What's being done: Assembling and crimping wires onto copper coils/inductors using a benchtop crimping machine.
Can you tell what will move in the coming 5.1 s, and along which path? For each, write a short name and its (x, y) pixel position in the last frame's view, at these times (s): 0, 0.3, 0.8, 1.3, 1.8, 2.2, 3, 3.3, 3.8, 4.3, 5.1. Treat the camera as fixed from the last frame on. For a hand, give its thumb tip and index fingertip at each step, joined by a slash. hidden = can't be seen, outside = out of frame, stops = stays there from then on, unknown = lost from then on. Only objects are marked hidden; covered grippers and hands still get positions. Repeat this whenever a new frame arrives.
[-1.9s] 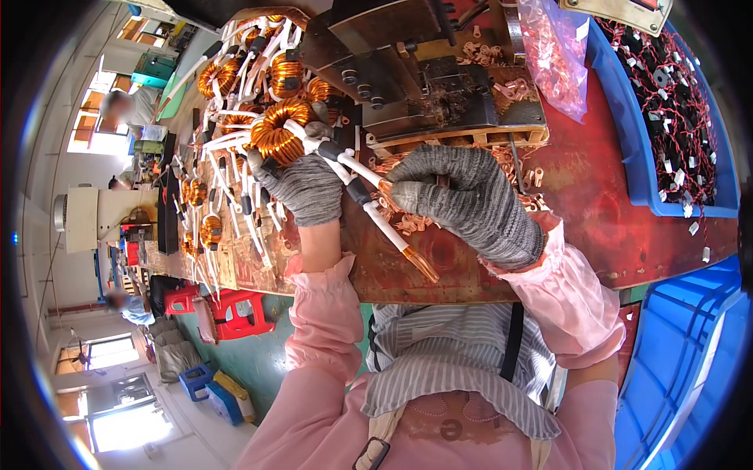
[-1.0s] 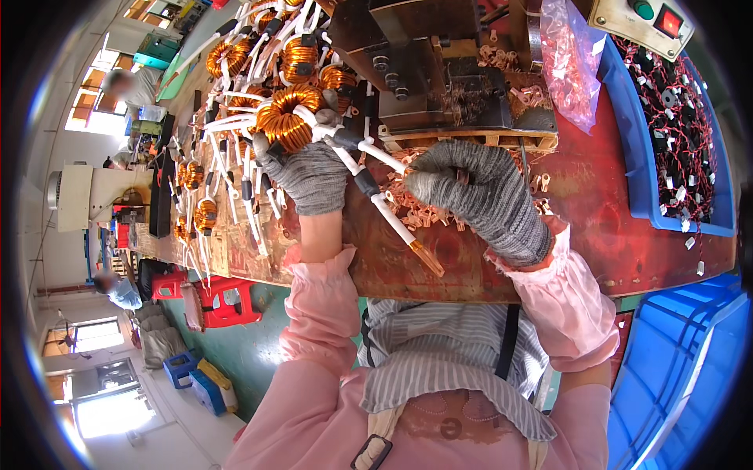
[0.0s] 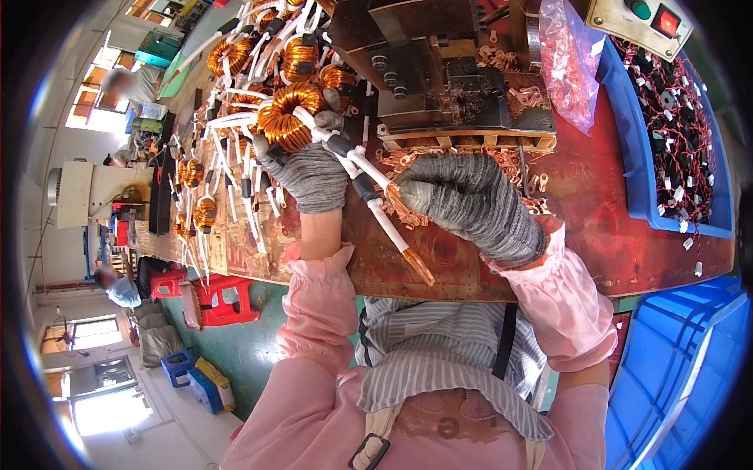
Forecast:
copper toroidal coil with white-sleeved leads: (293, 117) (293, 117) (290, 118) (283, 122) stops
left hand: (250, 141)/(298, 90) (254, 142)/(306, 88) (253, 146)/(304, 89) (250, 151)/(298, 90) stops
right hand: (413, 198)/(399, 188) (408, 207)/(393, 193) (415, 204)/(401, 187) (415, 202)/(401, 192) (413, 218)/(402, 198) (412, 215)/(399, 196) (423, 195)/(406, 190) (421, 194)/(407, 192) (422, 191)/(408, 195) (425, 176)/(415, 182) (410, 188)/(408, 189)

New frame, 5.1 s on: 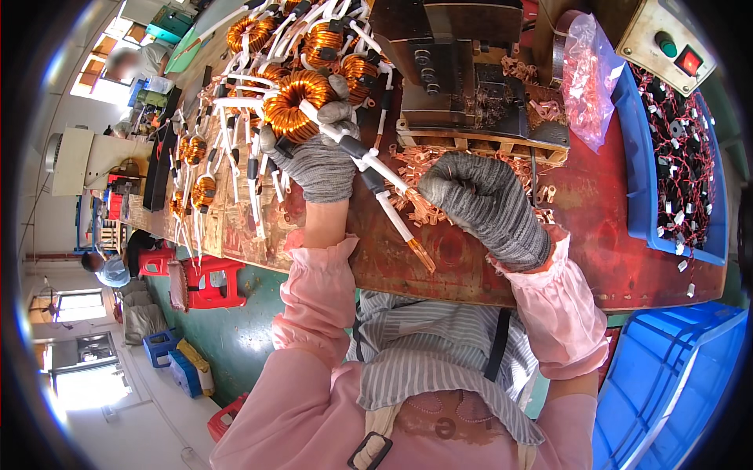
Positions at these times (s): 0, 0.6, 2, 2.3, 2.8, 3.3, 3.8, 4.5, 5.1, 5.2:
left hand: (259, 134)/(312, 76) (259, 135)/(311, 76) (269, 128)/(322, 74) (272, 123)/(322, 76) (268, 122)/(317, 76) (270, 116)/(318, 77) (272, 119)/(318, 78) (263, 127)/(322, 76) (269, 124)/(320, 78) (270, 123)/(322, 77)
right hand: (429, 185)/(424, 186) (425, 202)/(404, 214) (433, 200)/(415, 192) (442, 187)/(411, 179) (454, 168)/(411, 165) (449, 170)/(413, 172) (438, 184)/(411, 176) (432, 205)/(402, 188) (434, 198)/(408, 181) (427, 202)/(404, 179)

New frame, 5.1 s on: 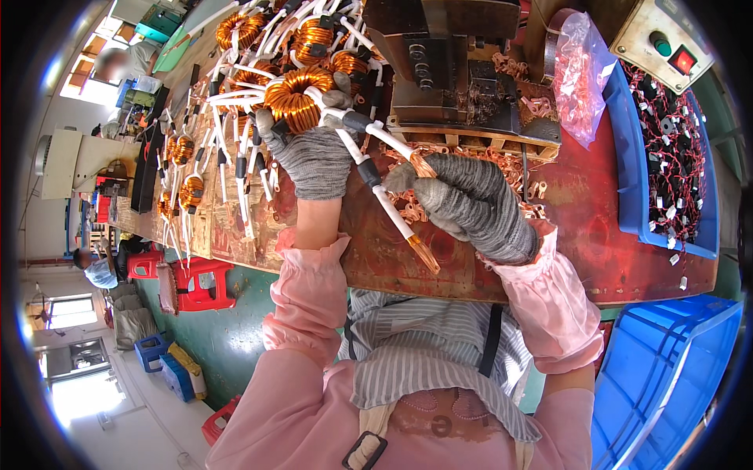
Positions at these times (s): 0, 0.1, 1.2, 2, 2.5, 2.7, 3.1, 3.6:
copper toroidal coil with white-sleeved leads: (299, 100) (299, 100) (297, 99) (298, 100) (296, 101) (289, 100) (273, 151) (191, 271)
left hand: (257, 121)/(309, 74) (258, 120)/(311, 73) (250, 125)/(315, 71) (254, 126)/(310, 70) (250, 124)/(310, 72) (249, 122)/(309, 68) (226, 192)/(292, 113) (171, 298)/(185, 254)
right hand: (426, 195)/(400, 178) (419, 198)/(396, 176) (425, 186)/(389, 203) (430, 182)/(415, 177) (436, 181)/(416, 170) (440, 167)/(409, 179) (443, 153)/(420, 180) (433, 152)/(422, 172)

